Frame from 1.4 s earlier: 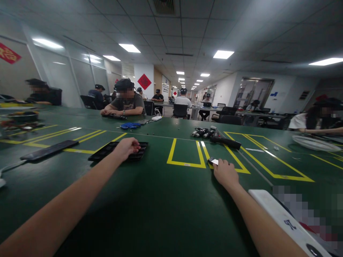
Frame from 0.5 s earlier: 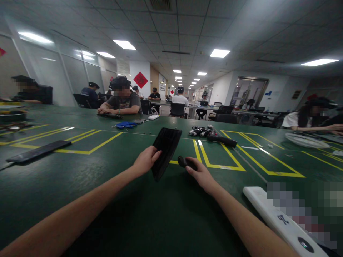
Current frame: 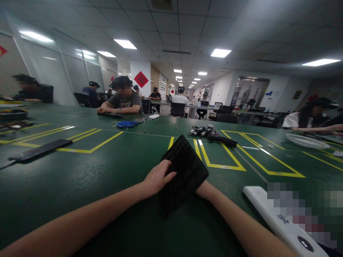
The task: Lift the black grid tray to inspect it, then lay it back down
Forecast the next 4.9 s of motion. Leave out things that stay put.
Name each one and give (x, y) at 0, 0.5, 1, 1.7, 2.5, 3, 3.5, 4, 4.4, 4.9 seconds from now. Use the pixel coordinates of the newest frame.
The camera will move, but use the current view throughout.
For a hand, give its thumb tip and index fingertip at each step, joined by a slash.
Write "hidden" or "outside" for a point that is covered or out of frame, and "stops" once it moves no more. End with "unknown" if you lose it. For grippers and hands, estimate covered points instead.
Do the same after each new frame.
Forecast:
black grid tray: (181, 175) (178, 176) (177, 176) (176, 177) (176, 177) (175, 177) (177, 176) (177, 176) (177, 176) (154, 145)
left hand: (174, 173)/(173, 167) (163, 160)/(162, 163) (169, 165)/(167, 169) (168, 167)/(166, 169) (168, 168)/(164, 170) (167, 167)/(164, 172) (168, 166)/(164, 172) (166, 170)/(167, 171) (169, 173)/(168, 166) (148, 149)/(142, 149)
right hand: (181, 178)/(177, 165) (178, 179)/(174, 167) (177, 178)/(173, 167) (176, 179)/(171, 166) (176, 179)/(173, 165) (176, 179)/(176, 165) (178, 178)/(176, 163) (178, 179)/(176, 165) (178, 179)/(174, 166) (192, 161)/(192, 153)

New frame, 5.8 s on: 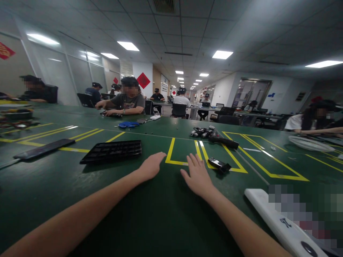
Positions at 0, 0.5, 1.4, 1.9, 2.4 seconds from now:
black grid tray: (113, 151) (113, 151) (113, 151) (116, 150) (175, 154)
small black device with white label: (219, 165) (219, 165) (213, 162) (214, 162) (191, 164)
left hand: (158, 160)/(165, 155) (181, 191)/(186, 176) (144, 144)/(146, 145) (129, 149)/(119, 150) (167, 155)/(164, 155)
right hand: (182, 169)/(187, 156) (196, 164)/(197, 155) (213, 165)/(215, 161) (214, 165)/(216, 160) (190, 169)/(189, 158)

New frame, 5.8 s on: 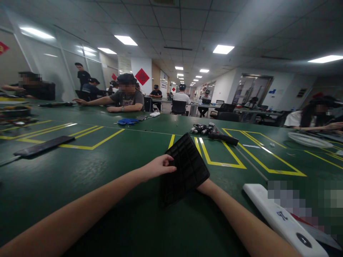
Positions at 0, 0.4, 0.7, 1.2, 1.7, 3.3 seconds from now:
black grid tray: (184, 170) (181, 160) (131, 140) (122, 146) (122, 146) (125, 146)
small black device with white label: hidden hidden (212, 155) (222, 162) (222, 162) (215, 158)
left hand: (176, 170)/(174, 162) (170, 161)/(166, 156) (135, 142)/(125, 145) (143, 145)/(148, 142) (174, 167)/(177, 159) (133, 148)/(125, 151)

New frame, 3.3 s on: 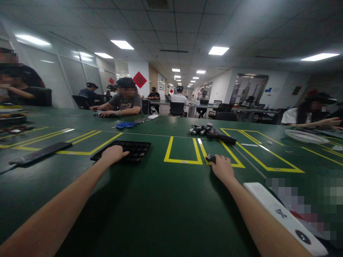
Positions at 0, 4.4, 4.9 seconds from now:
black grid tray: (123, 151) (184, 172) (123, 143)
left hand: (130, 152)/(122, 156) (176, 176)/(173, 167) (130, 144)/(119, 149)

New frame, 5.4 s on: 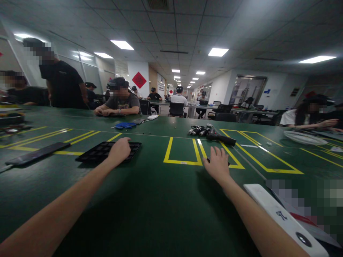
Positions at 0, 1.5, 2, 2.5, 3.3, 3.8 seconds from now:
black grid tray: (109, 152) (109, 152) (121, 148) (132, 145) (186, 172) (188, 173)
small black device with white label: hidden (212, 160) (213, 160) (205, 156) hidden hidden
left hand: (131, 146)/(134, 146) (144, 142)/(144, 145) unknown
right hand: (205, 158)/(212, 148) (212, 163)/(214, 160) (212, 162)/(214, 160) (203, 160)/(205, 152) (185, 174)/(181, 165) (185, 176)/(183, 160)

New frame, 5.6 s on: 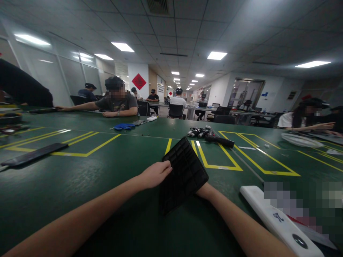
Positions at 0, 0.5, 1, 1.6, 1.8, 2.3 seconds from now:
black grid tray: (183, 175) (183, 174) (183, 172) (116, 152) stops
left hand: (172, 169)/(169, 174) (169, 166)/(168, 164) (172, 172)/(169, 165) (126, 151)/(116, 156) (128, 145)/(129, 143) (169, 166)/(172, 161)
right hand: (181, 178)/(177, 168) (181, 178)/(178, 166) (181, 176)/(177, 166) (213, 164)/(216, 162) (206, 158)/(212, 150) (176, 175)/(177, 167)

